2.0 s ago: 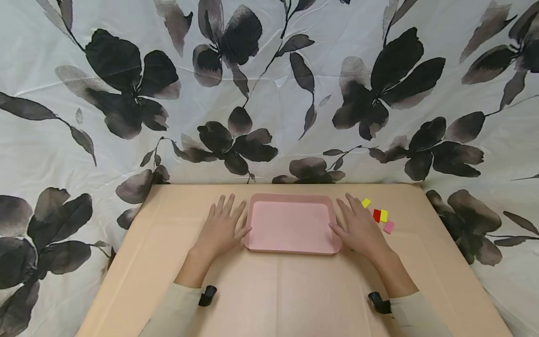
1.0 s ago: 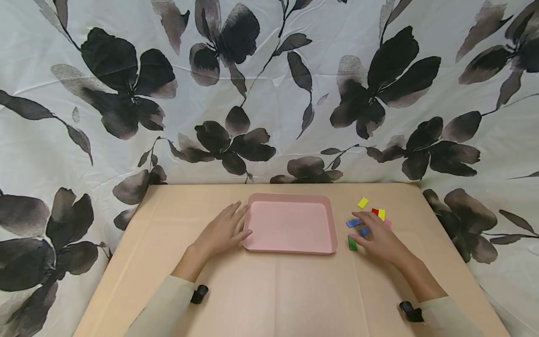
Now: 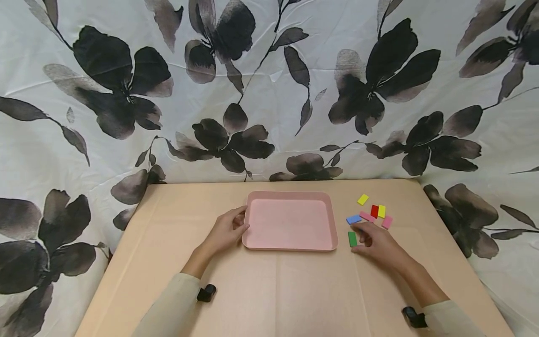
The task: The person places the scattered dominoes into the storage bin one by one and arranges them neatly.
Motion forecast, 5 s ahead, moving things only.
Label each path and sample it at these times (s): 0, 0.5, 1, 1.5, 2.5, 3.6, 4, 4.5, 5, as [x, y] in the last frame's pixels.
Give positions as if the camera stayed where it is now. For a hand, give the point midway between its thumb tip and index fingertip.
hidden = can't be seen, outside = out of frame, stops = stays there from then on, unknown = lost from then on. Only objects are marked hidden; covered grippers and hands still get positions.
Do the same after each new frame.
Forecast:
green domino: [352, 240] [352, 239] [353, 238] [348, 233] [314, 210] [270, 203] [264, 204] [259, 207] [257, 208]
right hand: [351, 240] [351, 240] [352, 241] [348, 235] [312, 211] [267, 205] [262, 209] [256, 209] [253, 210]

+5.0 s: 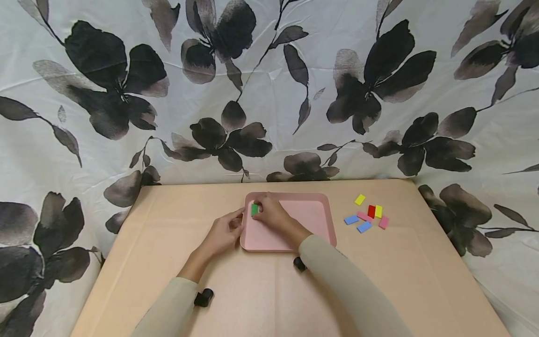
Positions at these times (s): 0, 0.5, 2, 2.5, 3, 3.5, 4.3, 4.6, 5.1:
right hand: [251, 212] [250, 212] [276, 203] [316, 197] [344, 207] [350, 215] [349, 219] [349, 219] [347, 214]

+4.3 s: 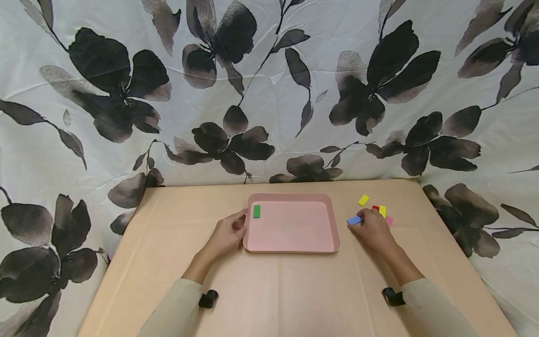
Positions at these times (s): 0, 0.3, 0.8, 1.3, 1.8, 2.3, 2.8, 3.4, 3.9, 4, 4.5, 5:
blue domino: [355, 220] [356, 222] [353, 217] [338, 208] [308, 204] [287, 208] [271, 210] [266, 211] stops
right hand: [354, 223] [354, 223] [352, 219] [336, 210] [307, 206] [284, 208] [268, 211] [261, 210] stops

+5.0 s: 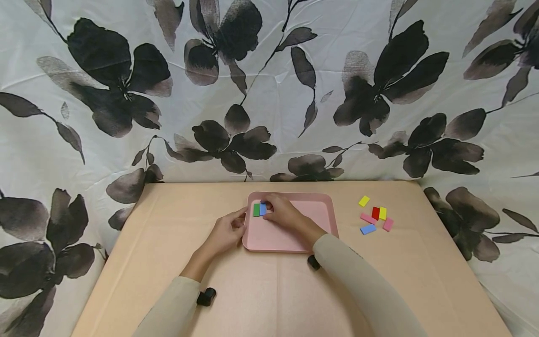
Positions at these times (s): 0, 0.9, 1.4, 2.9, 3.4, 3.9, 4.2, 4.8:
right hand: [260, 210] [259, 211] [259, 211] [337, 207] [362, 216] [368, 223] stops

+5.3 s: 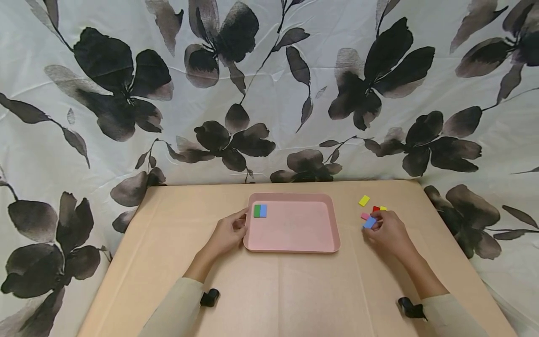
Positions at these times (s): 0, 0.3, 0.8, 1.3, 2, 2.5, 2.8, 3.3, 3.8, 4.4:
blue domino: [370, 223] [361, 215] [331, 206] [302, 202] [280, 206] [274, 211] [272, 211] [268, 214] stops
right hand: [368, 226] [360, 217] [330, 208] [301, 204] [276, 208] [270, 211] [269, 211] [266, 215] stops

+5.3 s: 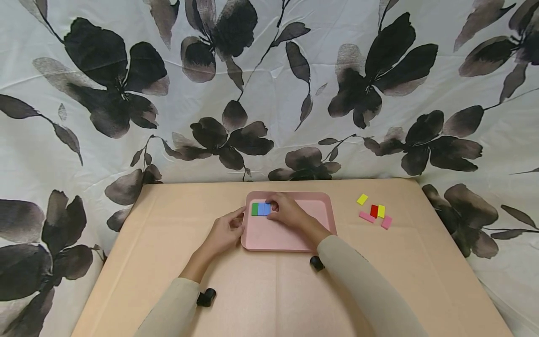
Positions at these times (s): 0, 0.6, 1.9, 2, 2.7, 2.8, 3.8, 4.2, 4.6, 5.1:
pink domino: [366, 216] [366, 216] [366, 216] [366, 216] [365, 218] [365, 219] [360, 215] [357, 213] [349, 207] [336, 200]
right hand: [264, 211] [278, 205] [362, 211] [362, 213] [364, 218] [364, 218] [357, 217] [353, 214] [344, 207] [331, 202]

